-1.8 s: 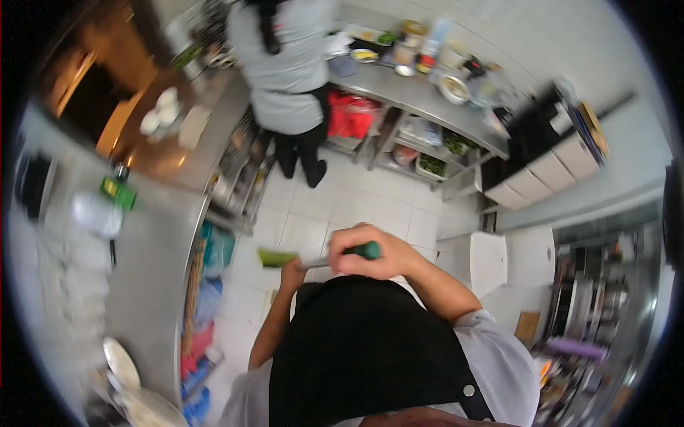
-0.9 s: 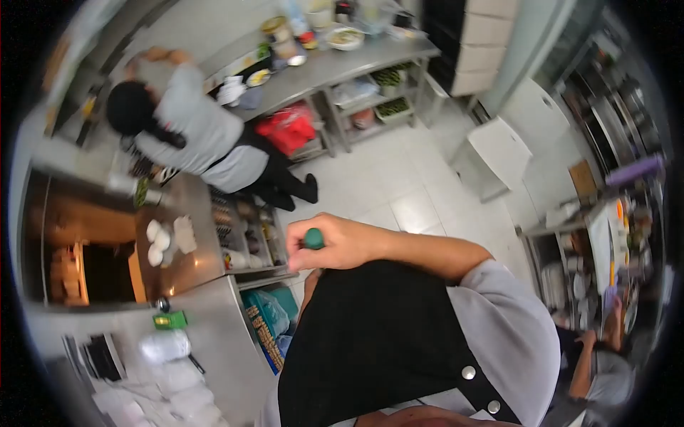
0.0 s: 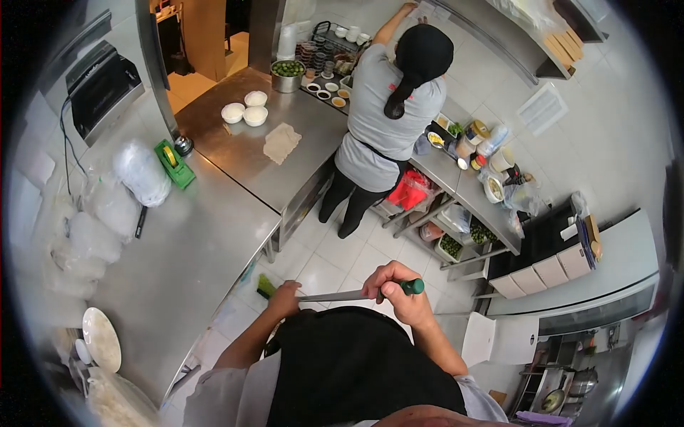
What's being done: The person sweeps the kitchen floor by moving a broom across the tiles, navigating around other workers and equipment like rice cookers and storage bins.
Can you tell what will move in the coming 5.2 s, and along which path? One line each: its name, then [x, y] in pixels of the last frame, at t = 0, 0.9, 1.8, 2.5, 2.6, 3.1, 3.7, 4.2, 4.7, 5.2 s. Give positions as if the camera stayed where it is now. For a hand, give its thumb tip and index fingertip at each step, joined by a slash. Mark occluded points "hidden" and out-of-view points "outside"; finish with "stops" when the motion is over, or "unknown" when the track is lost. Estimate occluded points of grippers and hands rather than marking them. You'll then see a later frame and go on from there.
green broom with grey handle: [333, 297] [300, 275] [319, 268] [317, 280] [313, 281] [319, 272] [359, 244] [351, 245] [377, 269] [409, 236]
left hand: [300, 295]/[297, 291] [251, 260]/[238, 246] [250, 262]/[237, 247] [251, 259]/[237, 245] [251, 260]/[238, 245] [295, 290]/[291, 272] [354, 244]/[344, 245] [340, 246]/[332, 249] [351, 271]/[343, 277] [384, 220]/[377, 224]
right hand: [384, 282]/[376, 284] [347, 254]/[344, 257] [357, 243]/[354, 247] [368, 255]/[364, 259] [368, 256]/[364, 259] [405, 261]/[390, 258] [422, 290]/[406, 262] [411, 236]/[402, 248] [440, 235]/[429, 252] [458, 275]/[458, 259]

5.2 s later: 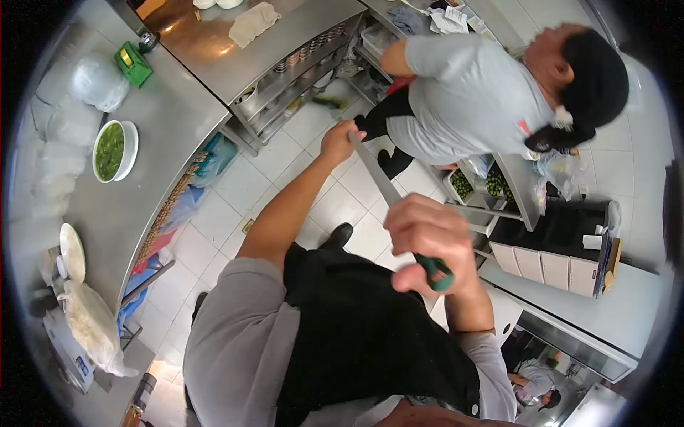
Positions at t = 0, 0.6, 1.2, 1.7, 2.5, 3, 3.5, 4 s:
green broom with grey handle: [370, 163] [301, 212] [303, 288] [336, 307] [204, 294] [164, 322] [154, 307] [165, 331]
left hand: [363, 130]/[353, 133] [310, 202]/[301, 209] [283, 265]/[278, 268] [334, 271]/[329, 268] [230, 241]/[225, 236] [185, 290]/[185, 291] [177, 275]/[175, 276] [183, 299]/[186, 303]
right hand: [383, 287]/[407, 247] [432, 244]/[382, 231] [344, 318]/[346, 326] [445, 405]/[444, 385] [199, 417]/[216, 400] [128, 377]/[141, 362] [122, 365]/[122, 355] [134, 380]/[138, 367]

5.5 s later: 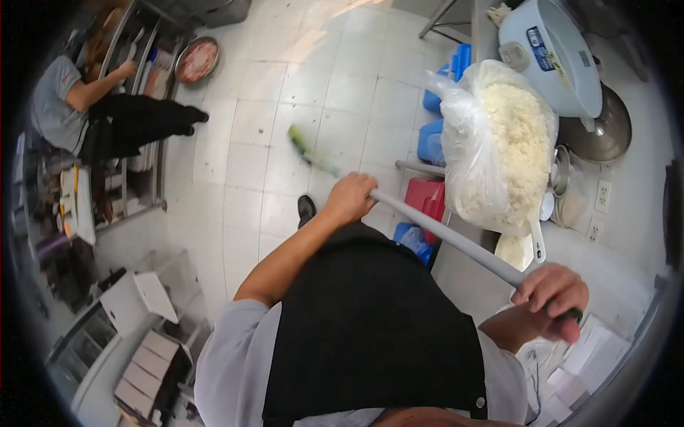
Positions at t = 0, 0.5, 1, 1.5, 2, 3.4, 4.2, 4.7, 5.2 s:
green broom with grey handle: [406, 210] [381, 213] [417, 199] [353, 97] [268, 192] [238, 264] [179, 214] [180, 183] [151, 252]
left hand: [373, 196]/[369, 188] [358, 200]/[353, 198] [398, 174]/[390, 172] [360, 99]/[348, 101] [277, 204]/[272, 208] [258, 258]/[256, 265] [218, 206]/[215, 211] [222, 177]/[219, 173] [185, 240]/[184, 248]
right hand: [565, 331]/[538, 303] [441, 247]/[443, 249] [566, 321]/[542, 296] [520, 116]/[467, 118] [237, 145]/[247, 153] [195, 256]/[203, 258] [91, 216]/[116, 212] [98, 200]/[110, 201] [91, 247]/[103, 250]

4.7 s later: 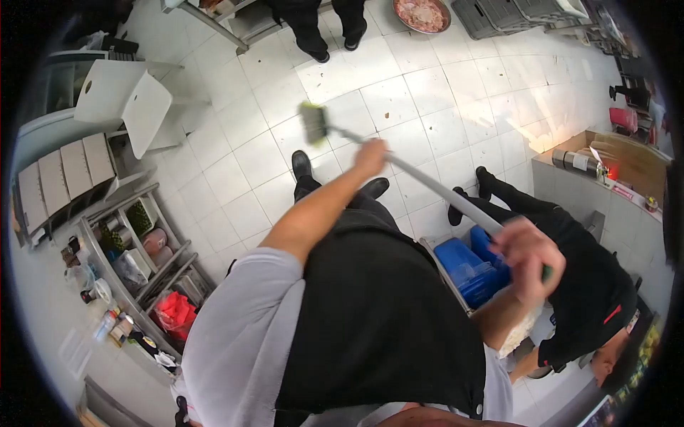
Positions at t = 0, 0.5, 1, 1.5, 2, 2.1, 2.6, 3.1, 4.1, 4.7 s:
green broom with grey handle: [415, 173] [287, 159] [360, 110] [301, 85] [335, 30] [286, 29] [253, 7] [185, 56] [314, 32] [337, 32]
left hand: [381, 156]/[383, 151] [286, 152]/[276, 155] [365, 116]/[360, 112] [293, 99]/[286, 92] [356, 60]/[345, 58] [306, 51]/[296, 55] [290, 41]/[283, 44] [192, 68]/[189, 62] [330, 54]/[320, 55] [328, 47]/[322, 45]
right hand: [521, 255]/[509, 259] [391, 190]/[381, 207] [539, 222]/[477, 204] [359, 40]/[356, 56] unknown

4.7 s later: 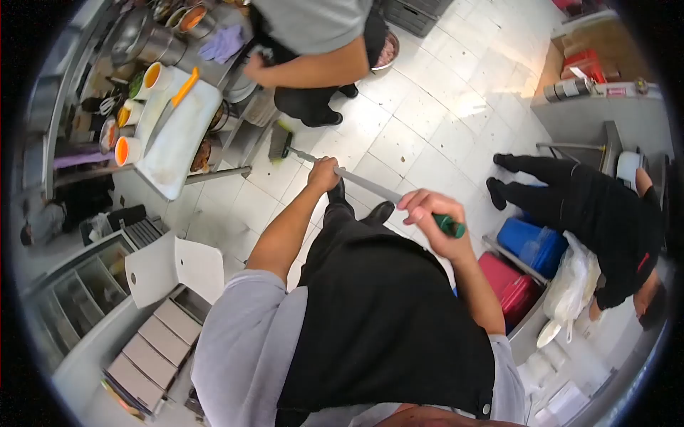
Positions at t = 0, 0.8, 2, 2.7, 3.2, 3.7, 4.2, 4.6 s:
green broom with grey handle: [358, 180] [479, 177] [448, 102] [455, 57] [475, 80] [542, 153] [575, 142] [559, 152]
left hand: [341, 168]/[334, 167] [445, 169]/[432, 168] [412, 117]/[404, 117] [439, 82]/[426, 82] [453, 90]/[444, 89] [487, 154]/[481, 151] [537, 131]/[530, 129] [513, 154]/[507, 150]
right hand: [409, 211]/[415, 223] [602, 245]/[591, 240] [530, 88]/[529, 93] [537, 31]/[533, 42] [525, 71]/[528, 71] [627, 173]/[617, 173] [637, 192]/[630, 189] [628, 167]/[624, 171]

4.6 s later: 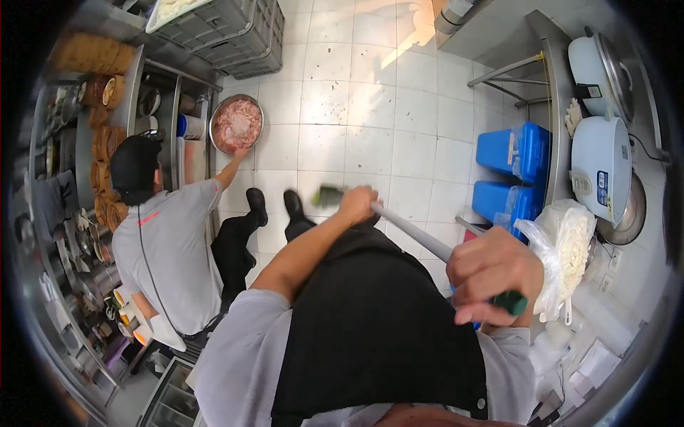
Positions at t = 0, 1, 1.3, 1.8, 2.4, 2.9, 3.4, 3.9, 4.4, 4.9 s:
green broom with grey handle: [398, 221] [400, 194] [445, 232] [457, 260] [485, 220] [491, 202] [542, 259] [529, 161] [563, 169] [550, 173]
left hand: [381, 200]/[372, 199] [394, 169]/[391, 165] [428, 199]/[420, 190] [428, 246]/[429, 240] [446, 220]/[446, 213] [453, 175]/[452, 173] [506, 252]/[506, 250] [491, 153]/[484, 146] [530, 180]/[527, 174] [510, 157]/[505, 152]
right hand: [464, 318]/[475, 299] [407, 315]/[416, 310] [487, 367]/[487, 352] [522, 371]/[502, 362] [572, 376]/[556, 355] [551, 288]/[534, 280] [602, 351]/[584, 349] [605, 235]/[588, 234] [619, 143]/[610, 160] [623, 236]/[603, 236]

